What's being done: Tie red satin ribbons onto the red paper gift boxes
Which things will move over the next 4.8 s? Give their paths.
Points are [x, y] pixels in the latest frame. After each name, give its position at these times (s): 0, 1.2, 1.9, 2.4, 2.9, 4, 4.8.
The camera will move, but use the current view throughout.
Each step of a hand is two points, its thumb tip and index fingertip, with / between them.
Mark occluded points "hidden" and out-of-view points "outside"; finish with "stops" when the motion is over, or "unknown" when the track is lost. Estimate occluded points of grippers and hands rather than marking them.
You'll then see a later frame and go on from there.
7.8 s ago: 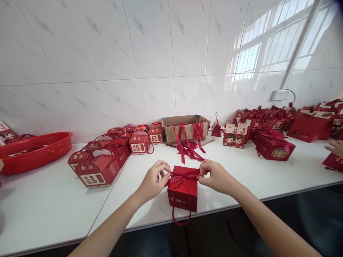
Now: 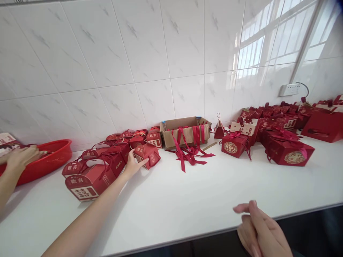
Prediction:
red double-happiness gift box: [146, 155] [163, 173] [164, 177] [175, 187] [178, 192] [175, 194] [168, 195]
red satin ribbon: hidden [191, 187] [191, 187] [227, 223] hidden [201, 211] [185, 189]
left hand: [147, 158]/[136, 148] [157, 177]/[154, 158] [156, 178]/[152, 156] [165, 174]/[169, 161] [180, 180]/[186, 177] [180, 186]/[188, 178] [171, 169]/[175, 169]
right hand: [249, 203]/[236, 218] [223, 234]/[213, 202] [211, 236]/[199, 216] [287, 255]/[261, 243] unknown

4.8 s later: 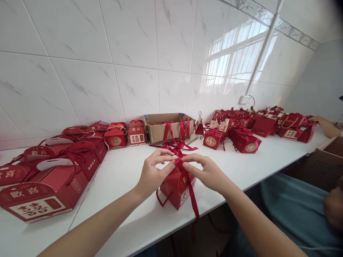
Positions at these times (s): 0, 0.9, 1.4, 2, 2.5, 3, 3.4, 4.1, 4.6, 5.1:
red satin ribbon: [187, 178] [191, 183] [189, 186] [196, 194] [181, 168] [189, 173] [191, 169] [198, 166] [194, 153] [184, 134]
left hand: [176, 160]/[178, 161] [168, 152]/[170, 155] [167, 153]/[168, 153] [175, 159]/[173, 164] [159, 161]/[155, 163] [168, 163]/[168, 171] [161, 142]/[162, 142] [175, 129]/[175, 127] [180, 126]/[179, 125] [185, 132]/[185, 128]
right hand: [185, 162]/[183, 164] [182, 156]/[181, 164] [177, 158]/[176, 166] [176, 161]/[175, 168] [202, 187]/[198, 208] [214, 184]/[214, 173] [227, 161]/[221, 161] [219, 131]/[212, 130] [200, 120]/[195, 126] [195, 130]/[185, 137]

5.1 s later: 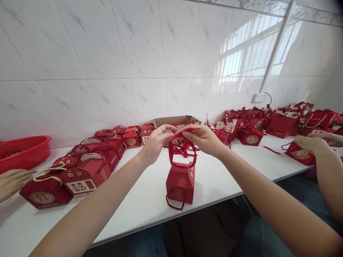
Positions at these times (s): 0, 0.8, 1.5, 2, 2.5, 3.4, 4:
red double-happiness gift box: [181, 183] [181, 183] [180, 182] [182, 184] [184, 188] [184, 193] [183, 190]
red satin ribbon: [180, 136] [181, 145] [180, 170] [179, 171] [179, 170] [179, 173] [181, 175]
left hand: [177, 134]/[177, 131] [167, 141]/[165, 127] [174, 170]/[170, 163] [169, 167]/[160, 175] [177, 169]/[182, 168] [178, 177]/[178, 177] [169, 173]/[167, 175]
right hand: [182, 133]/[176, 138] [205, 141]/[200, 146] [199, 167]/[200, 167] [196, 173]/[205, 173] [185, 170]/[188, 176] [185, 179]/[187, 179] [195, 178]/[195, 179]

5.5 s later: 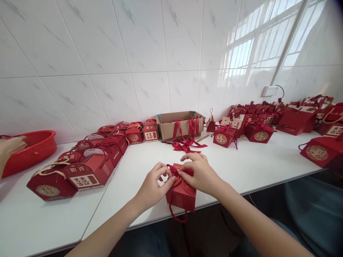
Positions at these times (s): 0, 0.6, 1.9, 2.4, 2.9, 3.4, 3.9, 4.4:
red double-happiness gift box: [181, 189] [181, 188] [250, 144] stops
red satin ribbon: [175, 172] [174, 171] [254, 135] stops
red double-happiness gift box: [88, 172] [88, 172] [88, 172] [88, 172] [133, 178] [167, 172] [167, 173] [169, 174]
red satin ribbon: hidden hidden hidden hidden hidden [192, 150] [191, 150] [225, 167]
left hand: [174, 176]/[170, 181] [170, 177]/[167, 184] [153, 176]/[149, 166] unknown
right hand: [180, 172]/[180, 175] [180, 174]/[180, 176] [220, 171]/[229, 163] [221, 171]/[230, 163] unknown

